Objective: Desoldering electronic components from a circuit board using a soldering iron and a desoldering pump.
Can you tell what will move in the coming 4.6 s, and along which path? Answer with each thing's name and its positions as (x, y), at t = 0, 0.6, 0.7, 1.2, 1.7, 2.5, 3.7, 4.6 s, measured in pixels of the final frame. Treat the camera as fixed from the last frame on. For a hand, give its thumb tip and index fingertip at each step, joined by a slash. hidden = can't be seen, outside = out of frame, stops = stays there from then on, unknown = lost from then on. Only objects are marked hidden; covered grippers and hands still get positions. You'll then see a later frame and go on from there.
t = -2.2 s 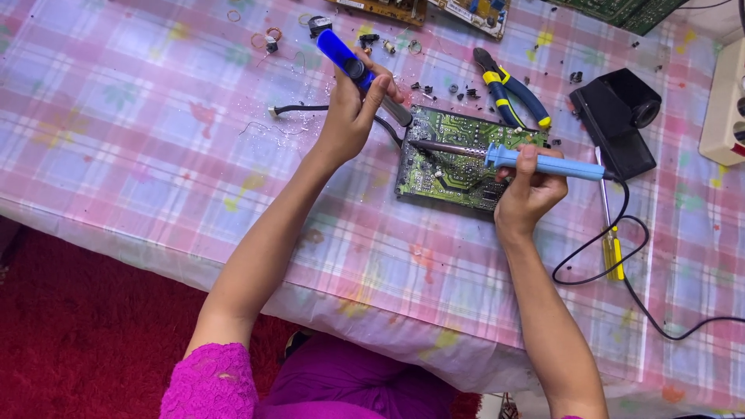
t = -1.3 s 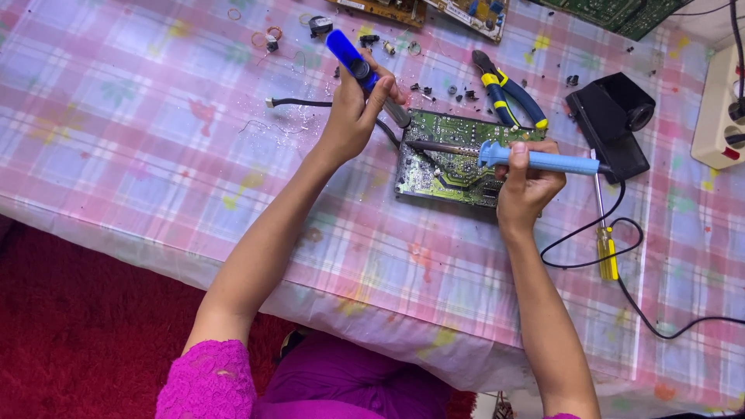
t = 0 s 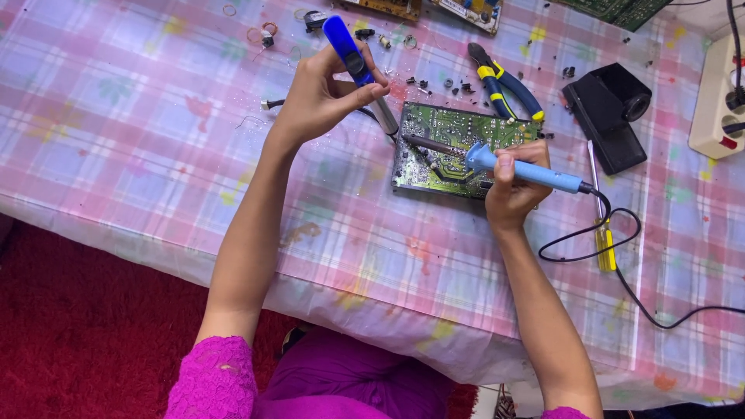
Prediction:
light blue soldering iron: (496, 163) (501, 157) (503, 157) (509, 153) (520, 152) (513, 154) (506, 149) (502, 157)
blue and silver desoldering pump: (363, 78) (366, 79) (367, 79) (380, 84) (385, 61) (371, 80) (366, 76) (365, 75)
left hand: (385, 88)/(374, 70) (388, 90)/(377, 68) (389, 91)/(378, 69) (402, 100)/(395, 79) (406, 74)/(398, 58) (392, 91)/(382, 73) (388, 85)/(377, 68) (385, 81)/(376, 63)
right hand: (507, 154)/(506, 159) (519, 145)/(516, 158) (519, 144)/(517, 158) (530, 142)/(524, 156) (546, 140)/(531, 151) (539, 140)/(528, 155) (532, 135)/(519, 148) (520, 146)/(515, 159)

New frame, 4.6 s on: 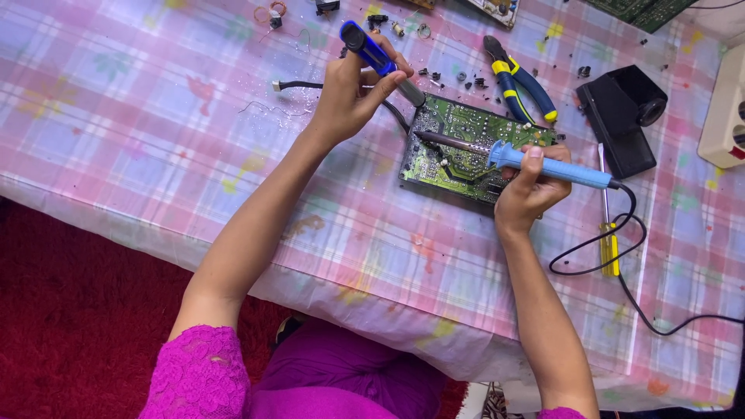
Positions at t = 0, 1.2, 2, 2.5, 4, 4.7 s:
blue and silver desoldering pump: (383, 65) (302, 27) (387, 72) (392, 77) (393, 77) (386, 69)
left hand: (403, 73)/(395, 53) (309, 30)/(291, 26) (406, 83)/(400, 65) (412, 96)/(397, 57) (414, 96)/(403, 63) (406, 84)/(387, 47)

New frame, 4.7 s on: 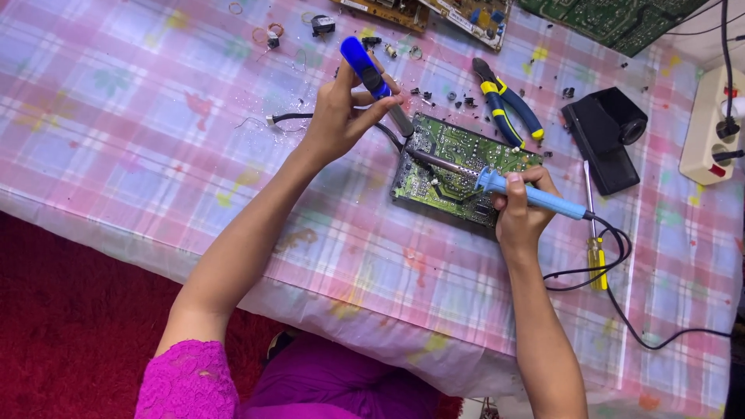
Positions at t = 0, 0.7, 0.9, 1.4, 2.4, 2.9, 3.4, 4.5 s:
left hand: (398, 104)/(379, 68) (396, 100)/(375, 68) (394, 99)/(377, 67) (393, 95)/(376, 67) (390, 94)/(373, 61) (398, 109)/(384, 76) (402, 118)/(391, 80) (406, 116)/(398, 91)
right hand: (514, 172)/(517, 187) (520, 172)/(520, 186) (519, 169)/(519, 184) (518, 163)/(520, 179) (523, 166)/(523, 183) (525, 168)/(524, 184) stops

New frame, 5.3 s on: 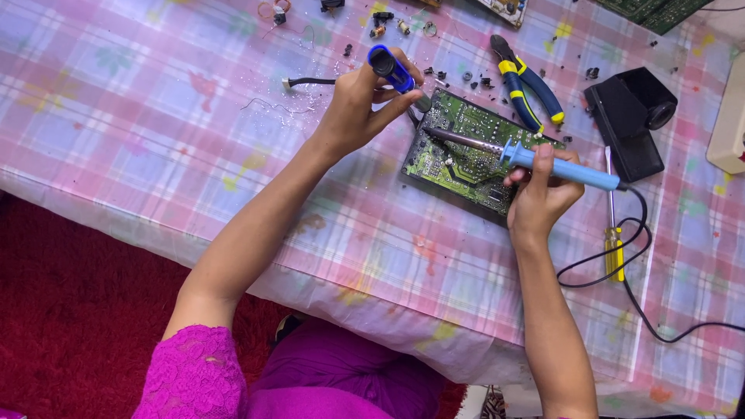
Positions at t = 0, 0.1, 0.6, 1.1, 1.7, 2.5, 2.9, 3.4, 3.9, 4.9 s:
light blue soldering iron: (525, 157) (526, 155) (526, 159) (523, 159) (505, 180) (517, 175) (519, 171) stops
blue and silver desoldering pump: (398, 78) (397, 77) (395, 73) (393, 69) (391, 67) (363, 58) (366, 54) (336, 59) (339, 50) (395, 72)
left hand: (418, 97)/(408, 66) (419, 96)/(407, 65) (417, 93)/(404, 58) (415, 88)/(401, 53) (413, 85)/(399, 52) (388, 68)/(374, 49) (389, 62)/(375, 67) (364, 49)/(359, 55) (338, 44)/(324, 38) (414, 88)/(400, 46)
right hand: (545, 145)/(539, 157) (544, 142)/(542, 153) (549, 147)/(540, 160) (547, 147)/(539, 161) (523, 173)/(522, 181) (537, 164)/(535, 179) (537, 159)/(537, 176) (540, 156)/(539, 172) stops

